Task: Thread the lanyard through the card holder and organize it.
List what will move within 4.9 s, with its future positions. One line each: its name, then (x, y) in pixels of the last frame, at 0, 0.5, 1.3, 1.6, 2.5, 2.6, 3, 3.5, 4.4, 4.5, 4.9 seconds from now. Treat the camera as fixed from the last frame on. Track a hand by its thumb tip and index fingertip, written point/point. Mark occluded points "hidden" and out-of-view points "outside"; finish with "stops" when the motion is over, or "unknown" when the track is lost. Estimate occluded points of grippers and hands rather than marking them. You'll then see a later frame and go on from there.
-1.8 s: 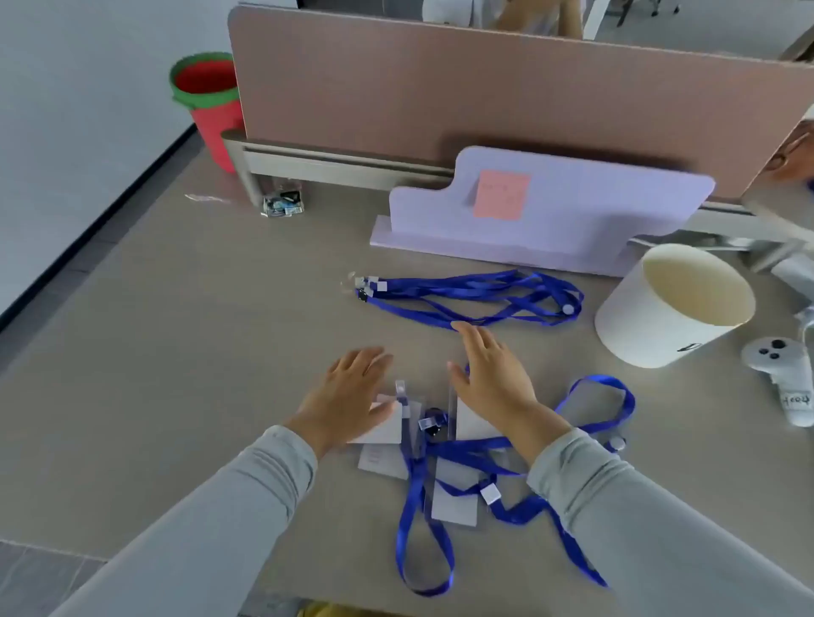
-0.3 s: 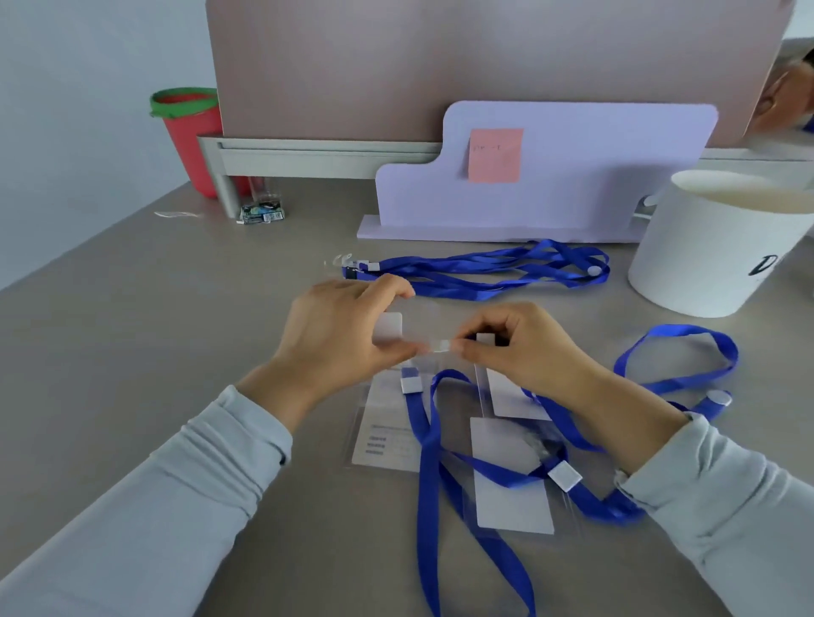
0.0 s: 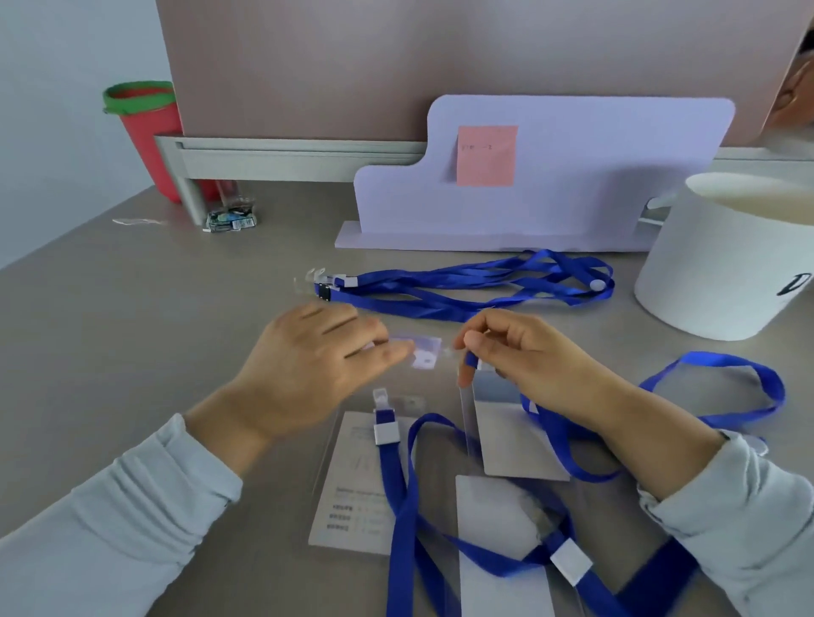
clear card holder with white card: (401, 350) (399, 400) (341, 363) (383, 353) (392, 343) (393, 341) (375, 364) (349, 381) outside outside outside
blue lanyard with black buckle: (560, 439) (566, 467) (541, 460) (546, 469) (551, 473) (552, 473) (529, 465) (589, 421) outside outside outside
left hand: (374, 335)/(402, 334) (406, 421)/(424, 380) (419, 392)/(420, 382) (417, 389)/(424, 379) (403, 364)/(413, 370) (404, 366)/(411, 373) (421, 372)/(390, 294) (395, 294)/(403, 324) outside outside outside
right hand: (459, 337)/(449, 353) (463, 377)/(453, 374) (436, 389)/(423, 386) (436, 387)/(418, 382) (437, 379)/(416, 370) (436, 378)/(416, 374) (451, 365)/(440, 385) (543, 275)/(531, 271) outside outside outside

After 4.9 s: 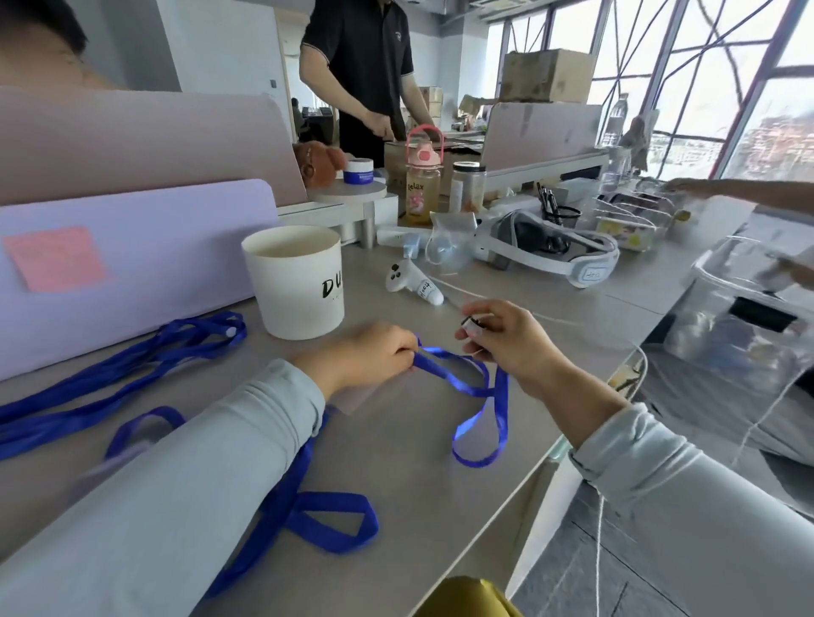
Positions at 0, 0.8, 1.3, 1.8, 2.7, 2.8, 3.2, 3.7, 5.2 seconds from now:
clear card holder with white card: (356, 394) (203, 399) outside outside outside outside outside outside outside
blue lanyard with black buckle: (477, 394) (412, 400) stops
blue lanyard with white clip: hidden hidden hidden hidden (15, 398) (21, 398) (26, 420) (29, 441) (56, 456)
left hand: (410, 348)/(407, 364) (247, 350)/(221, 354) outside outside outside outside outside outside (5, 478)/outside
right hand: (468, 328)/(461, 315) (354, 344)/(340, 341) (59, 429)/(53, 427) outside outside outside outside outside (32, 465)/(11, 454)

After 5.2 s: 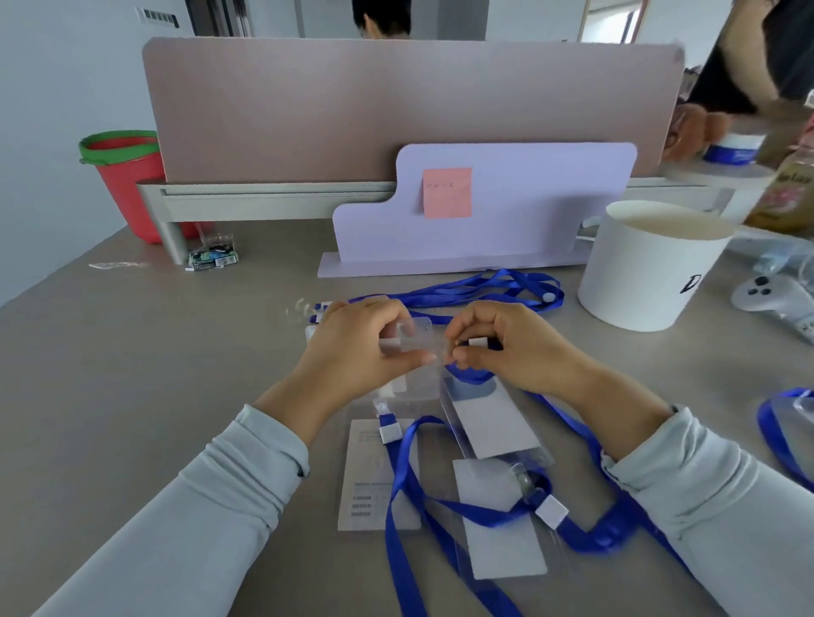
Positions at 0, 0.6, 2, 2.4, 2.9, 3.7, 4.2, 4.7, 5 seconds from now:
clear card holder with white card: (388, 363) (467, 373) (467, 379) (470, 387) (630, 417) (640, 390) (567, 330) (563, 296) (565, 302)
blue lanyard with black buckle: (786, 435) (786, 435) (786, 435) (786, 435) (786, 435) outside (733, 227) (694, 152) (640, 220)
blue lanyard with white clip: (468, 356) (504, 326) (507, 334) (545, 341) (694, 355) (692, 321) (588, 301) (580, 290) (584, 289)
left hand: (438, 357)/(407, 339) (510, 361)/(491, 349) (504, 354)/(504, 356) (530, 340)/(526, 346) (689, 348)/(650, 361) (672, 311)/(640, 336) (571, 248)/(569, 263) (535, 241)/(547, 236) (540, 242)/(556, 241)
right hand: (451, 355)/(445, 341) (506, 372)/(504, 365) (516, 355)/(508, 361) (557, 327)/(552, 340) (738, 418)/(776, 374) outside/(795, 418) (737, 194)/(726, 191) (709, 133)/(704, 118) (689, 200)/(664, 188)

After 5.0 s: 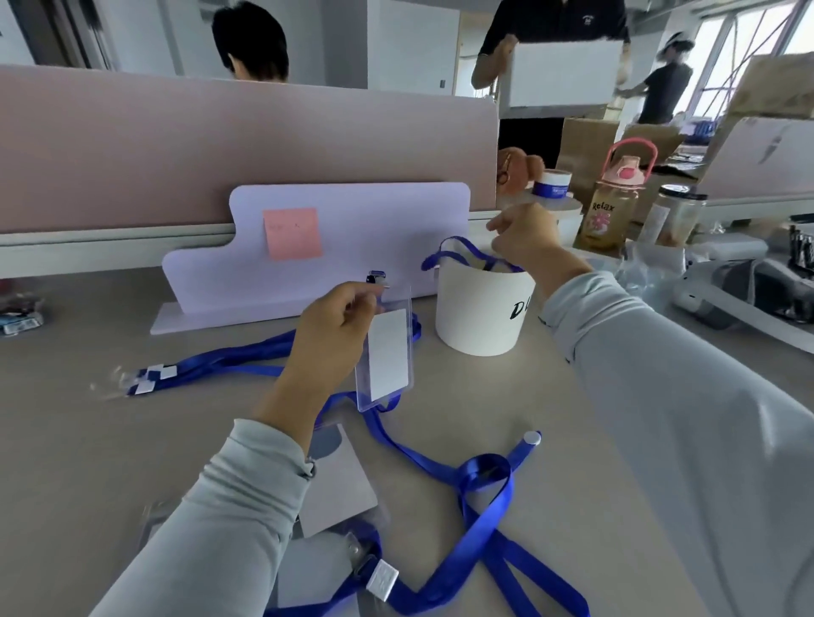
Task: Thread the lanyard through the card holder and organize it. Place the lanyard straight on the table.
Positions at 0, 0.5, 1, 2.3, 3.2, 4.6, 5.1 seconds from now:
clear card holder with white card: (387, 352) (340, 382) outside hidden hidden hidden hidden
blue lanyard with white clip: (412, 333) (397, 349) (210, 406) outside outside outside outside
left hand: (365, 290)/(382, 287) (350, 293)/(359, 307) (8, 381)/outside unknown
right hand: (507, 238)/(489, 227) (422, 271)/(410, 266) (92, 373)/(78, 398) outside outside outside outside

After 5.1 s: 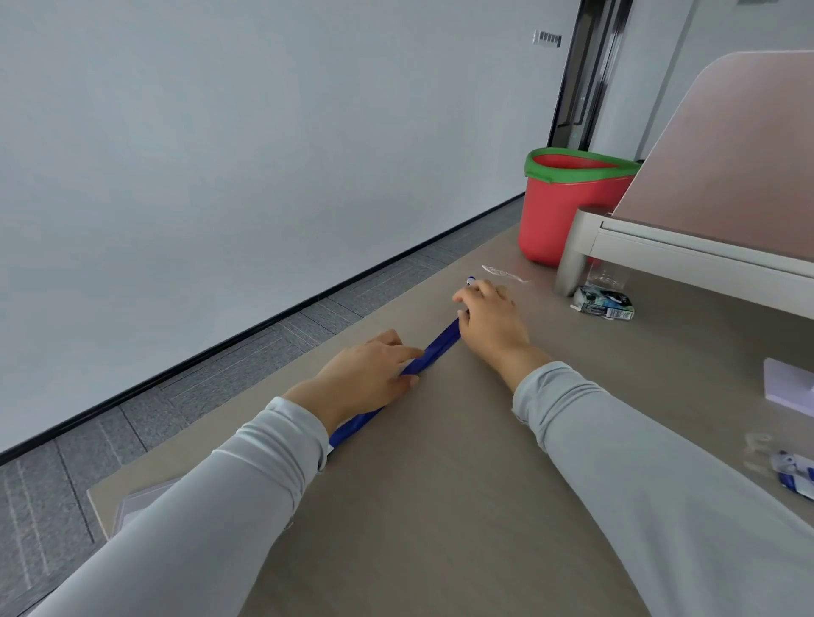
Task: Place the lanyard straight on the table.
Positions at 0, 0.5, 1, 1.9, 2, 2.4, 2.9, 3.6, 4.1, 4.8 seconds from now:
blue lanyard with white clip: (426, 359) (436, 351) (427, 343) (403, 352) (403, 352) (397, 328) (395, 329) (383, 341) (399, 324) (387, 330)
left hand: (417, 371)/(427, 351) (412, 364)/(429, 360) (409, 361)/(426, 346) (244, 494)/(248, 445) (242, 482)/(239, 438) (244, 457)/(239, 415) (242, 457)/(226, 414) (305, 389)/(309, 355) (364, 348)/(381, 346) (359, 344)/(378, 340)
right hand: (468, 310)/(456, 296) (469, 323)/(452, 317) (432, 327)/(461, 296) (348, 387)/(391, 347) (343, 383)/(385, 342) (332, 365)/(379, 327) (328, 366)/(379, 323) (400, 330)/(406, 312) (441, 310)/(429, 308) (418, 303)/(422, 293)

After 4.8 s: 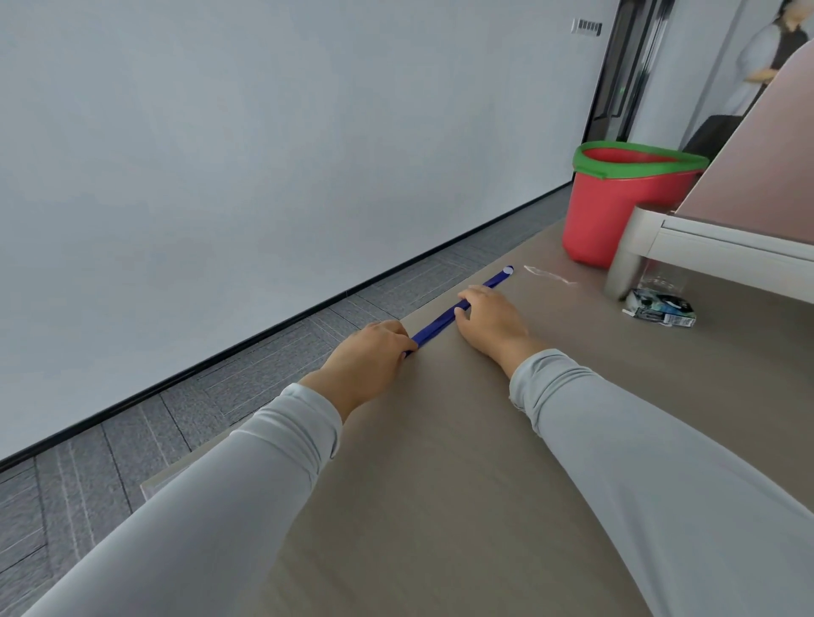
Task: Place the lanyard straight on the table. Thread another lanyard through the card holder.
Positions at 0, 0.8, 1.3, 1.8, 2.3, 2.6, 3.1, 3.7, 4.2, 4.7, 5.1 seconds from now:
blue lanyard with white clip: (430, 332) (567, 343) stops
left hand: (401, 345)/(419, 342) (667, 460)/(646, 452) outside unknown
right hand: (459, 304)/(463, 293) outside unknown

